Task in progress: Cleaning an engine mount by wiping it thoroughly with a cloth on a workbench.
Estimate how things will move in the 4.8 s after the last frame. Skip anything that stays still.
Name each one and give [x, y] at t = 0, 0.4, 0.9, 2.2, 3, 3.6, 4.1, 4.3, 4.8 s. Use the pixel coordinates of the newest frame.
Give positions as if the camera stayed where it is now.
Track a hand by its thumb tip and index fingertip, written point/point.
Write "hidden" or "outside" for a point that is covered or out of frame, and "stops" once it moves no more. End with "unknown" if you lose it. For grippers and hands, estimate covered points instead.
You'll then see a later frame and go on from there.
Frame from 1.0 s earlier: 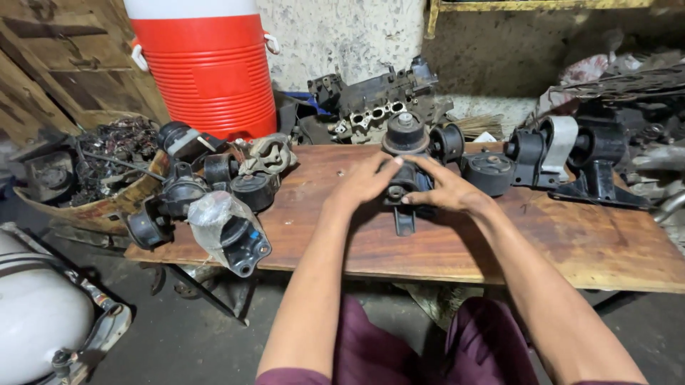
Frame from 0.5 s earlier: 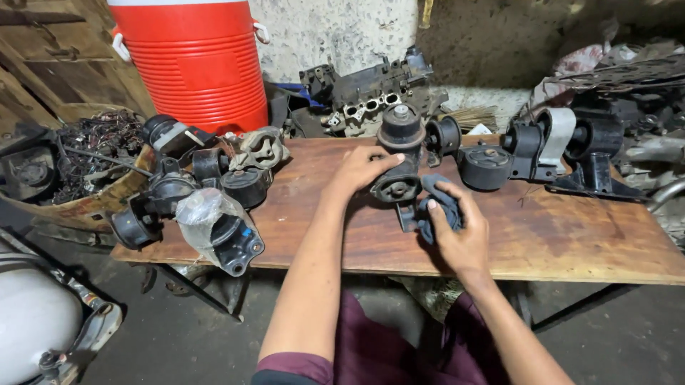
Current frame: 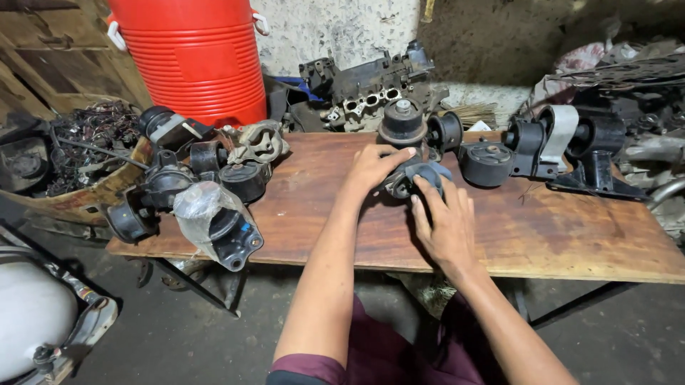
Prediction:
blue-grey cloth: [424, 178] [416, 178] [411, 202] [422, 193] [420, 195] [419, 197] [417, 202] [418, 201] [417, 197]
right hand: [415, 199]/[415, 179] [410, 205]/[410, 195] [391, 229]/[399, 224] [400, 228]/[412, 217] [405, 232]/[413, 218] [411, 233]/[408, 219] [411, 217]/[417, 212] [402, 216]/[410, 207] [412, 214]/[426, 188]

